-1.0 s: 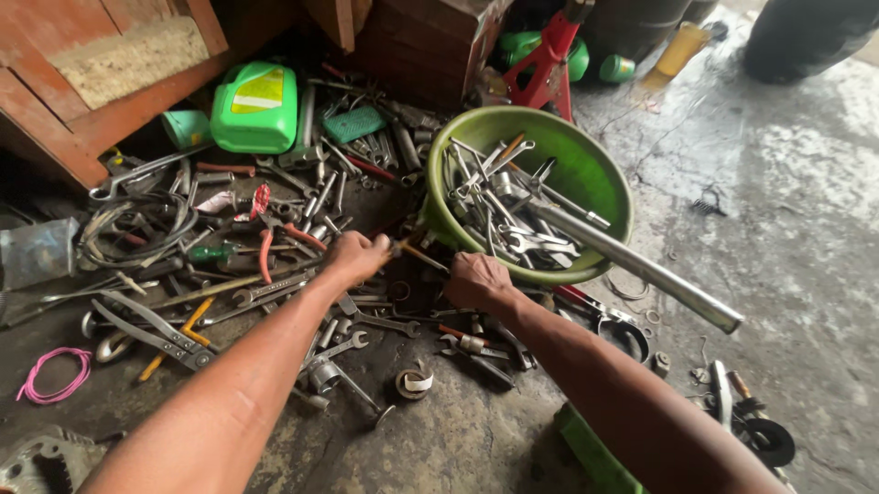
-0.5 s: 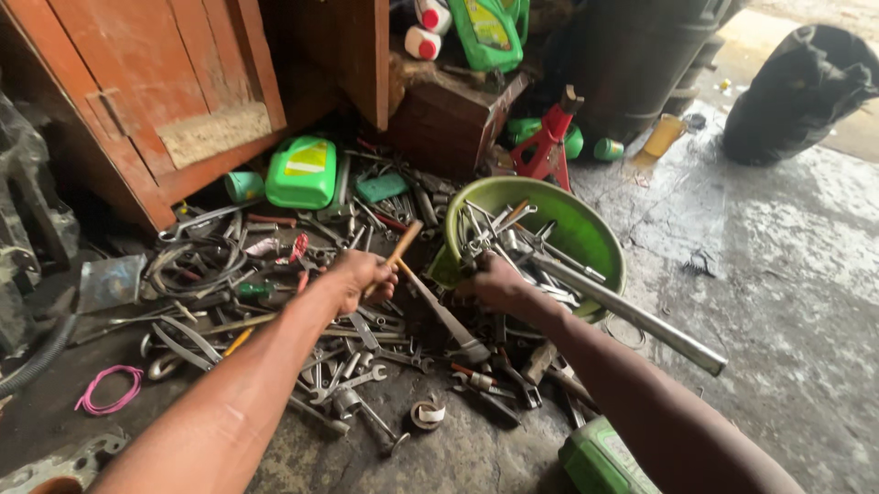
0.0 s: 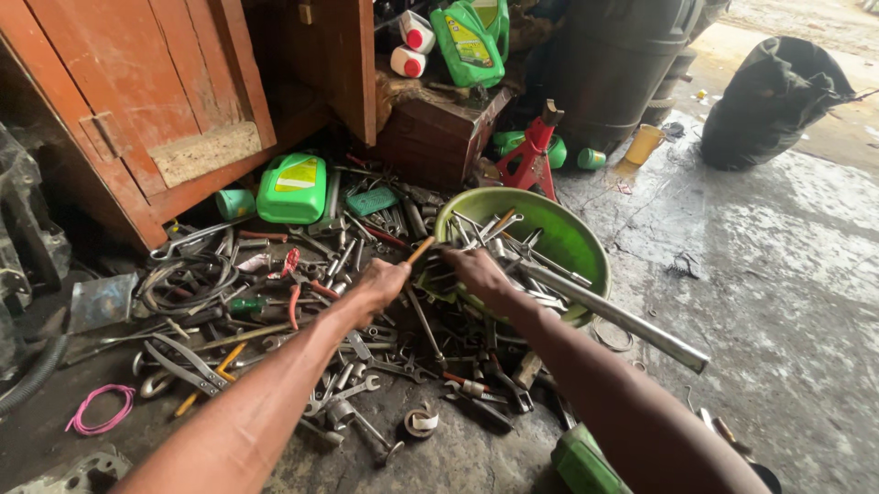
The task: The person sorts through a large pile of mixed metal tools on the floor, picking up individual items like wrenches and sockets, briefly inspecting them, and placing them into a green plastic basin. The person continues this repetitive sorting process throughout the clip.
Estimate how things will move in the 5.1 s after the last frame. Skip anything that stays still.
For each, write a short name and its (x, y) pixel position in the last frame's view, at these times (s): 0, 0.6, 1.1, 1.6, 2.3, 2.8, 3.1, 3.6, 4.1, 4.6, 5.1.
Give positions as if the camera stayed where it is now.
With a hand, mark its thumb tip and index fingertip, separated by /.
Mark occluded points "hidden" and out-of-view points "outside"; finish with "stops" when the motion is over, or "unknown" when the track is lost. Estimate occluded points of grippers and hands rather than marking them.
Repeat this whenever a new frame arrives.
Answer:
T-handle socket wrench with orange handle: (418, 310) (407, 238) (418, 234) (430, 226) (339, 272) (281, 304) (407, 277) (413, 291) (345, 285) (412, 276) (352, 295)
dark greasy rag: (445, 268) (408, 250) (474, 259) (456, 266) (393, 277) (529, 252) (437, 251) (431, 280) (456, 276) (427, 261) (434, 265)
left hand: (404, 271)/(394, 290) (406, 209)/(406, 236) (374, 187)/(367, 211) (414, 266)/(419, 295) (401, 262)/(404, 266) (294, 263)/(293, 264) (392, 308)/(387, 308) (402, 293)/(406, 305) (400, 252)/(401, 245) (407, 284)/(409, 297) (416, 261)/(402, 267)
right hand: (447, 249)/(439, 268) (402, 246)/(425, 257) (475, 273)/(489, 273) (447, 276)/(462, 274) (395, 297)/(412, 278) (515, 254)/(515, 259) (430, 247)/(442, 248) (428, 284)/(434, 275) (476, 278)/(463, 253) (428, 264)/(422, 260) (448, 272)/(431, 266)

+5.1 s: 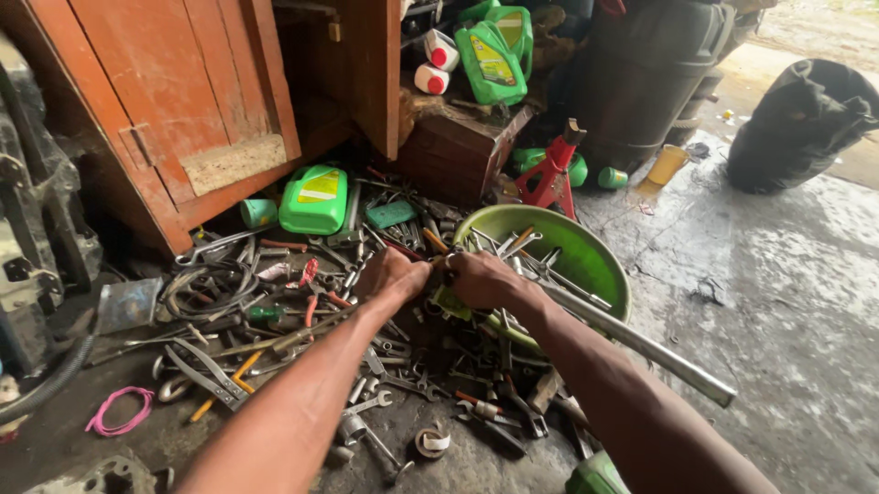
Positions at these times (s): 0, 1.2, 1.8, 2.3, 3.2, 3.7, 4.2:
T-handle socket wrench with orange handle: (361, 302) (357, 310) (349, 300) (421, 276) (494, 271) stops
dark greasy rag: (445, 274) (459, 271) (450, 315) (448, 280) (575, 286) (478, 396) (462, 365)
short steel socket: (485, 409) (485, 409) (485, 409) (485, 409) (485, 409) (484, 371) (470, 336)
left hand: (426, 269)/(412, 274) (427, 291)/(423, 299) (409, 308)/(404, 316) (425, 286)/(426, 303) (512, 259)/(514, 259) (456, 341)/(450, 346) (430, 347)/(424, 353)
right hand: (459, 281)/(442, 275) (457, 265)/(461, 257) (450, 326)/(454, 307) (456, 277)/(442, 265) (589, 268)/(587, 263) (478, 405)/(482, 388) (458, 378)/(474, 331)

